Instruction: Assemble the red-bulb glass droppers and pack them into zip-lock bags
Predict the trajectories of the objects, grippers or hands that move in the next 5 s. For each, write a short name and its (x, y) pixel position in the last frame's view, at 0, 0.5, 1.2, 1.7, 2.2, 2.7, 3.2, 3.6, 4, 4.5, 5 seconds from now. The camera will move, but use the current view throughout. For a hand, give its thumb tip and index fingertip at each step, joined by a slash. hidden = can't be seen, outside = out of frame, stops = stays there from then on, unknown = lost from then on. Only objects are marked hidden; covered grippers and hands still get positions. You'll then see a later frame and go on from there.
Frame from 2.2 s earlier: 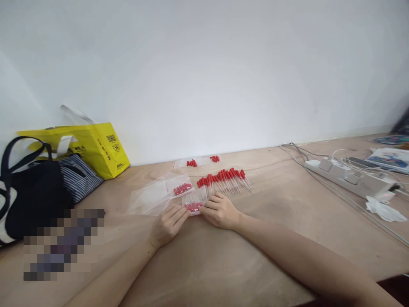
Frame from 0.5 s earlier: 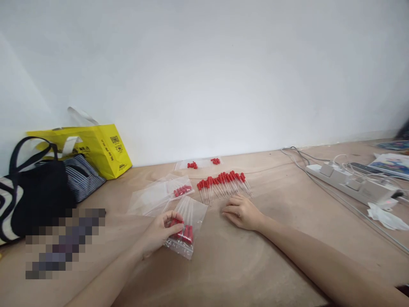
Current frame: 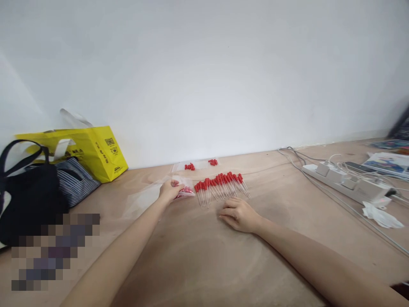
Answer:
clear zip-lock bag: hidden (155, 203) (176, 219) (188, 233) (195, 226) (192, 226) (193, 226) (196, 226) (197, 224) (197, 224) (201, 224)
red-bulb glass dropper: hidden hidden hidden hidden hidden hidden hidden hidden hidden (210, 186) (236, 198)
left hand: (185, 185)/(179, 184) (155, 207)/(154, 200) (172, 217)/(176, 222) (196, 252)/(205, 220) (211, 241)/(210, 214) (211, 241)/(207, 213) unknown
right hand: (222, 217)/(221, 218) (220, 219)/(219, 219) (221, 219)/(221, 219) (219, 226)/(216, 225) (224, 228)/(215, 230) (221, 255)/(208, 231) (223, 263)/(202, 234) (225, 259)/(209, 239) (213, 184)/(213, 185) (207, 180)/(208, 180) (244, 181)/(243, 183)

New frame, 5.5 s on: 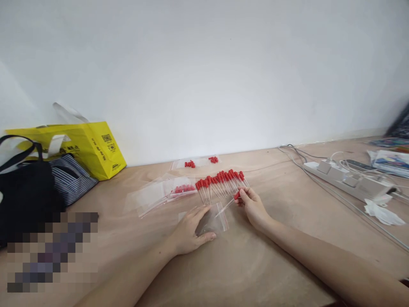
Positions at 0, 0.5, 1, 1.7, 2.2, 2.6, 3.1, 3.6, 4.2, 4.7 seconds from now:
red-bulb glass dropper: (229, 204) (233, 200) (211, 223) (211, 229) stops
red-bulb glass dropper: hidden hidden hidden hidden hidden (233, 180) (237, 180) (235, 205) (216, 230) (210, 232)
left hand: (214, 235)/(211, 208) (214, 235)/(211, 208) (216, 236)/(214, 207) (200, 244)/(203, 219) (200, 246)/(205, 224) (200, 245)/(206, 225) (201, 245)/(206, 224) (200, 245)/(205, 220) (201, 246)/(207, 225) (201, 246)/(207, 226)
right hand: (241, 188)/(240, 190) (244, 185)/(244, 187) (220, 219)/(222, 217) (222, 224)/(222, 224) (229, 179)/(230, 179) (230, 179)/(232, 177) (234, 173)/(235, 166) (240, 195)/(242, 195) (227, 230)/(225, 227) (227, 190)/(227, 193)

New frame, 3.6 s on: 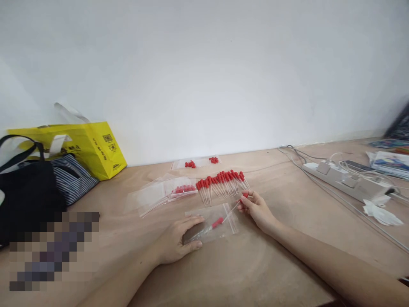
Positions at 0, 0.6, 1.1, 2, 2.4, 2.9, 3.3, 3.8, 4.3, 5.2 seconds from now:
red-bulb glass dropper: (236, 206) (217, 230) (211, 232) hidden hidden hidden hidden hidden hidden hidden
red-bulb glass dropper: hidden hidden hidden hidden (238, 190) (246, 200) (236, 204) (221, 214) (210, 219) (207, 219)
right hand: (240, 196)/(242, 195) (228, 229)/(226, 227) (227, 191)/(227, 193) unknown

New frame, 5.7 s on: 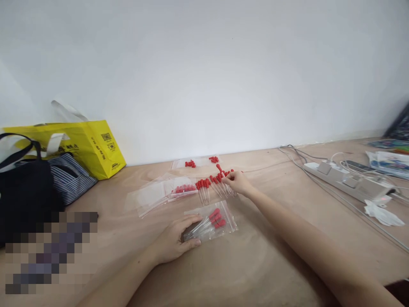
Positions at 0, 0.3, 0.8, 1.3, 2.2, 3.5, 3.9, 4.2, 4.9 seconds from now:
red-bulb glass dropper: (226, 177) (244, 192) (236, 212) (225, 222) (215, 229) hidden hidden hidden hidden
red-bulb glass dropper: hidden hidden hidden hidden hidden (236, 182) (241, 188) (243, 200) (221, 222)
right hand: (224, 181)/(227, 185) (237, 196)/(242, 179) (238, 202)/(240, 204) (236, 220)/(231, 212) (226, 230)/(229, 225) (231, 183)/(232, 177) (238, 188)/(236, 173) (242, 195)/(246, 185) (232, 222)/(231, 215)

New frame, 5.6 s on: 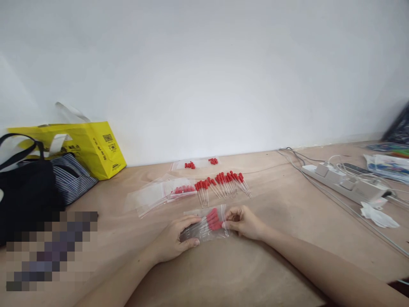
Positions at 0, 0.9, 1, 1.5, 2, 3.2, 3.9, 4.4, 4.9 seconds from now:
clear zip-lock bag: (206, 223) (201, 227) (201, 225) (196, 220) (195, 218) (195, 214) (195, 212) (196, 213) (197, 207)
left hand: (199, 241)/(203, 221) (187, 233)/(197, 220) (182, 225)/(193, 218) (187, 220)/(191, 214) (186, 242)/(193, 231) (197, 224)/(200, 227) (194, 223)/(197, 224) (190, 224)/(195, 225) (174, 216)/(175, 215)
right hand: (222, 228)/(226, 227) (227, 220)/(221, 216) (225, 220)/(216, 212) (219, 225)/(206, 223) (211, 233)/(211, 231) (202, 224)/(207, 225) (204, 219)/(206, 220) (203, 221)/(205, 223) (212, 213)/(209, 215)

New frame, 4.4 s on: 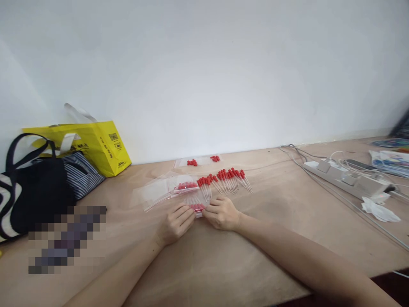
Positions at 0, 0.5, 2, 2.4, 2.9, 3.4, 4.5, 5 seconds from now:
clear zip-lock bag: (197, 206) (199, 201) (259, 178) stops
clear zip-lock bag: hidden hidden (190, 220) (192, 222) (198, 222) (208, 219) stops
red-bulb glass dropper: hidden hidden hidden (236, 180) (238, 178) (239, 193) (219, 214) (218, 216)
left hand: (192, 217)/(197, 218) (177, 209)/(178, 209) (194, 237)/(196, 232) (214, 237)/(212, 207) (203, 240)/(203, 210) (213, 234)/(211, 208) (213, 233)/(213, 209) (213, 231)/(214, 211)
right hand: (205, 215)/(207, 216) (213, 206)/(211, 209) (240, 185)/(239, 184) (237, 179)/(237, 175) (236, 179)/(237, 170) (237, 187)/(243, 179) (225, 212)/(227, 205) (223, 212)/(226, 207)

